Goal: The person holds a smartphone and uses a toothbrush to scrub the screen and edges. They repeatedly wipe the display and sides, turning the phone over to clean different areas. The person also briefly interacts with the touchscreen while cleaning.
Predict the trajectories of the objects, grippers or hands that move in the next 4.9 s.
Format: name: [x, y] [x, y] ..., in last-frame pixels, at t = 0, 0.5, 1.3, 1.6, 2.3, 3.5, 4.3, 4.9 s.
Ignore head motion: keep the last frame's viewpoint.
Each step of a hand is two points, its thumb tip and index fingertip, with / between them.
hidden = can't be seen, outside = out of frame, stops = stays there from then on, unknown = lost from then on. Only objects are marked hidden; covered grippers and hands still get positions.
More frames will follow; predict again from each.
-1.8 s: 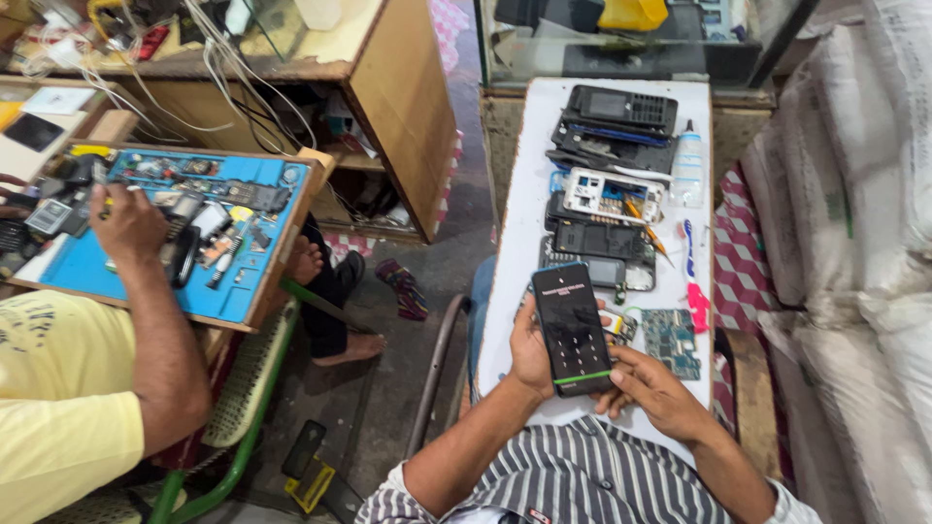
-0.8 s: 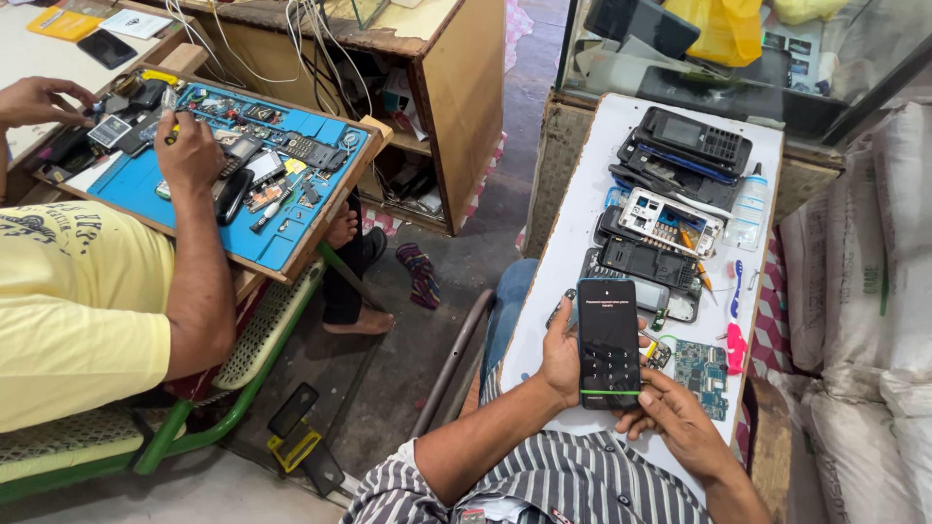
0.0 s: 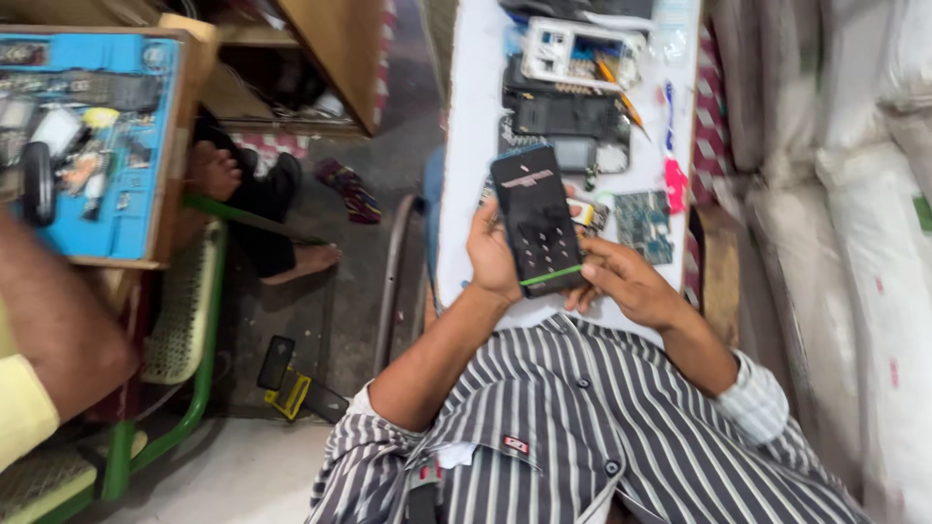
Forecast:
right hand: [587, 268]/[563, 256] [582, 266]/[565, 244] [576, 283]/[572, 260] [605, 270]/[591, 258] [616, 272]/[602, 255] [543, 321]/[543, 249] [567, 277]/[552, 264] [578, 273]/[561, 258]

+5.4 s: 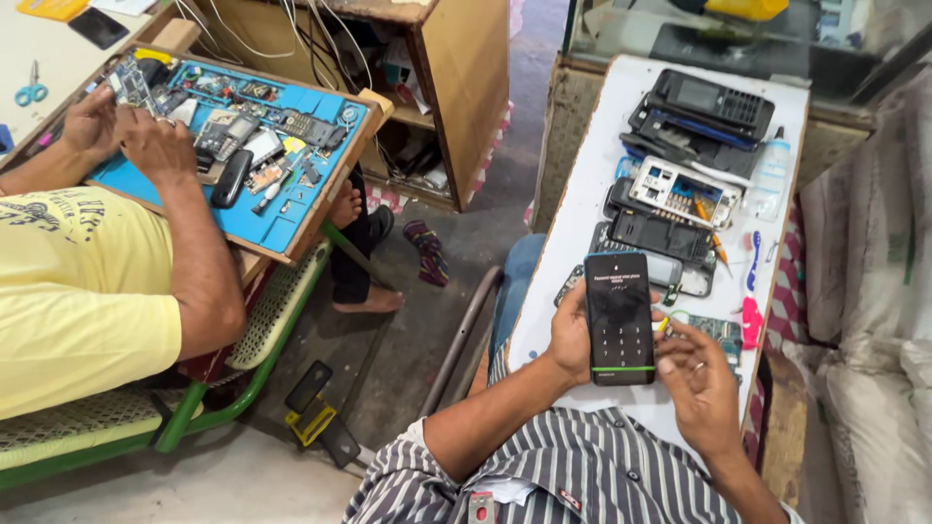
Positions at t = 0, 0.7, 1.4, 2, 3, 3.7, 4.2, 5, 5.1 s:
left hand: [579, 275]/[648, 288] [590, 281]/[651, 294] [599, 280]/[666, 302] [581, 270]/[656, 290] [565, 272]/[644, 286] [565, 270]/[644, 284] [566, 272]/[651, 287] [562, 274]/[635, 283] [561, 272]/[636, 279]
right hand: [662, 361]/[674, 319] [648, 375]/[659, 317] [656, 368]/[660, 322] [660, 361]/[654, 316] [649, 354]/[639, 315] [617, 365]/[645, 305] [612, 369]/[648, 305] [597, 380]/[616, 318] [599, 377]/[617, 314]

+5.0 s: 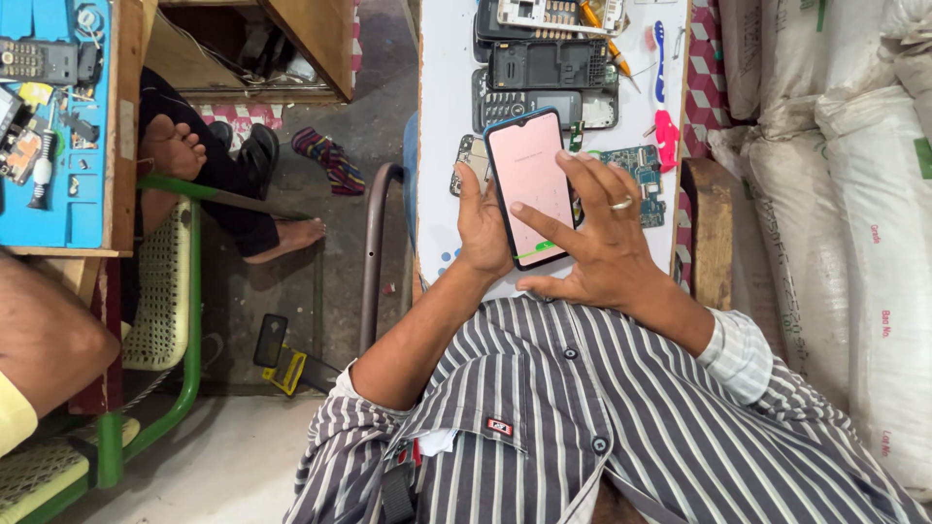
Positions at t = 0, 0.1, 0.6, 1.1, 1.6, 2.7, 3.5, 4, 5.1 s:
blue smartphone with green rubber band: [532, 188] [527, 185] [526, 182] [520, 184] [520, 186] [517, 231] [535, 237] [536, 243] [556, 255]
blue and pink toothbrush: [661, 99] [661, 99] [661, 99] [661, 99] [661, 99] [661, 99] [591, 231] [603, 191] [615, 234]
left hand: [451, 166]/[542, 147] [447, 166]/[540, 143] [446, 161]/[538, 139] [441, 161]/[535, 135] [461, 158]/[532, 135] [497, 194]/[529, 154] [541, 232]/[563, 168] [544, 245]/[568, 178] [570, 287]/[555, 188]
right hand: [517, 284]/[521, 205] [519, 281]/[522, 200] [527, 287]/[527, 212] [536, 268]/[539, 207] [553, 247]/[554, 214] [645, 151]/[674, 104] [589, 230]/[578, 213] [596, 214]/[588, 193] [602, 235]/[605, 207]

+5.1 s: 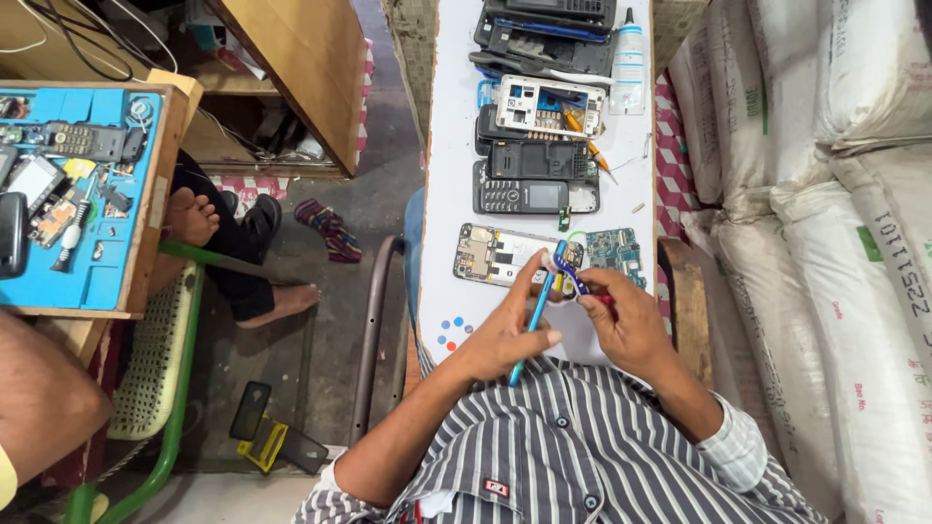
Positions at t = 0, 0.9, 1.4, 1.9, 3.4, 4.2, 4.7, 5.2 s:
blue and pink toothbrush: [590, 293] [598, 309] [609, 307] [608, 309] [619, 286] [609, 305] [589, 321] [608, 309]
left hand: [552, 341]/[537, 251] [552, 320]/[536, 236] [554, 321]/[540, 237] [554, 322]/[540, 238] [555, 326]/[543, 240] [556, 327]/[540, 242] [554, 321]/[541, 237] [553, 330]/[543, 242]
right hand: [579, 294]/[582, 269] [596, 312]/[585, 281] [603, 311]/[598, 279] [599, 313]/[596, 280] [611, 288]/[602, 255] [602, 313]/[585, 280] [595, 324]/[573, 298] [603, 319]/[583, 289]

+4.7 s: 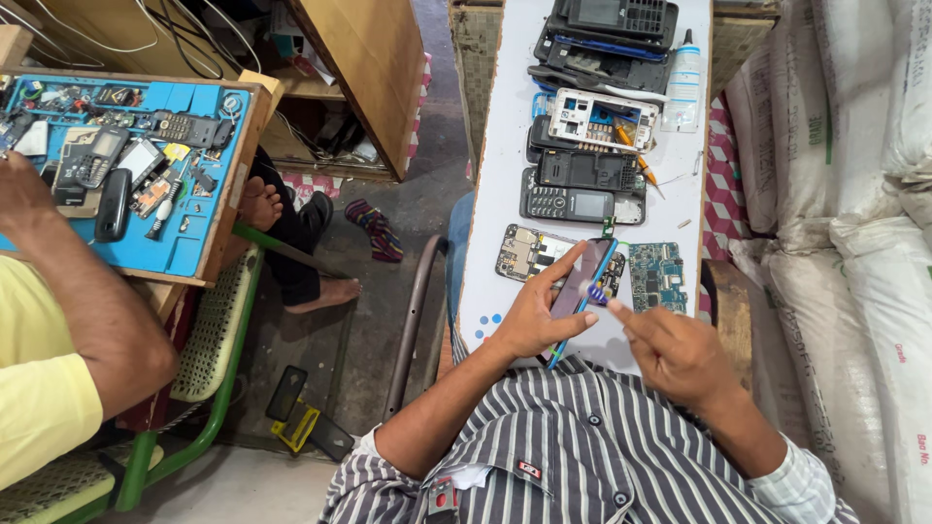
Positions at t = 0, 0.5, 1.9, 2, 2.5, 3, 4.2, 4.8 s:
blue and pink toothbrush: [629, 320] [648, 311] [651, 298] [624, 328] [674, 298] [638, 318] [639, 336] [666, 322]
right hand: [633, 327]/[614, 298] [641, 324]/[623, 292] [645, 313]/[629, 281] [634, 327]/[609, 302] [663, 303]/[660, 272] [646, 325]/[629, 293] [634, 335]/[619, 303] [653, 330]/[636, 299]

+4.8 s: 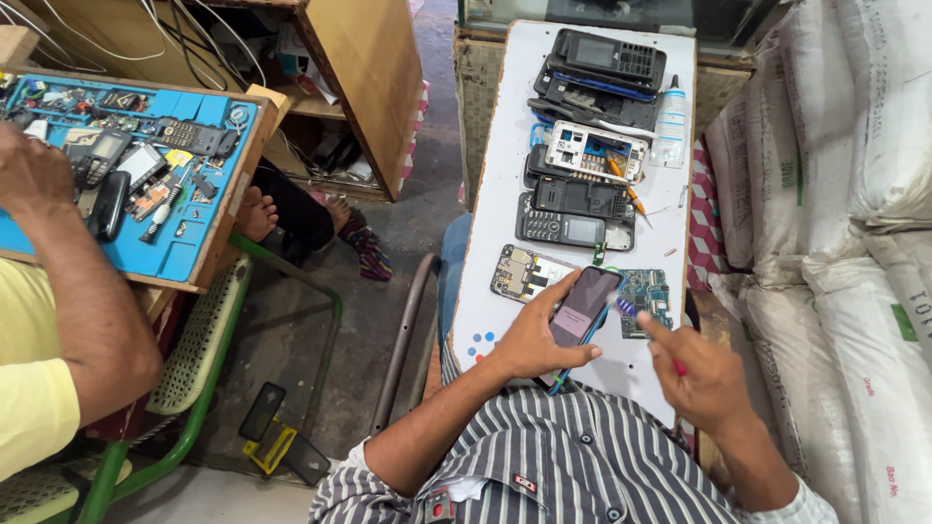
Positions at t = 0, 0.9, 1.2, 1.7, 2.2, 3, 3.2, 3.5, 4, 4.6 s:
blue smartphone with green rubber band: [577, 326] [577, 326] [572, 318] [575, 318] [586, 313] [540, 269] [544, 266] [539, 269] [543, 270] [542, 277]
blue and pink toothbrush: [660, 344] [650, 348] [635, 343] [631, 305] [639, 289] [612, 365] [603, 364] [596, 361] [605, 361] [625, 354]
left hand: [590, 354]/[574, 271] [591, 351]/[577, 271] [586, 341]/[570, 266] [580, 323]/[567, 259] [567, 310]/[568, 265] [498, 242]/[573, 245] [504, 243]/[577, 248] [503, 244]/[575, 247] [507, 243]/[577, 253] [512, 256]/[576, 258]
right hand: [648, 351]/[633, 321] [639, 350]/[627, 319] [633, 347]/[618, 315] [619, 312]/[622, 275] [627, 300]/[630, 262] [598, 359]/[600, 351] [595, 359]/[590, 347] [593, 359]/[585, 348] [594, 363]/[588, 347] [604, 342]/[600, 333]

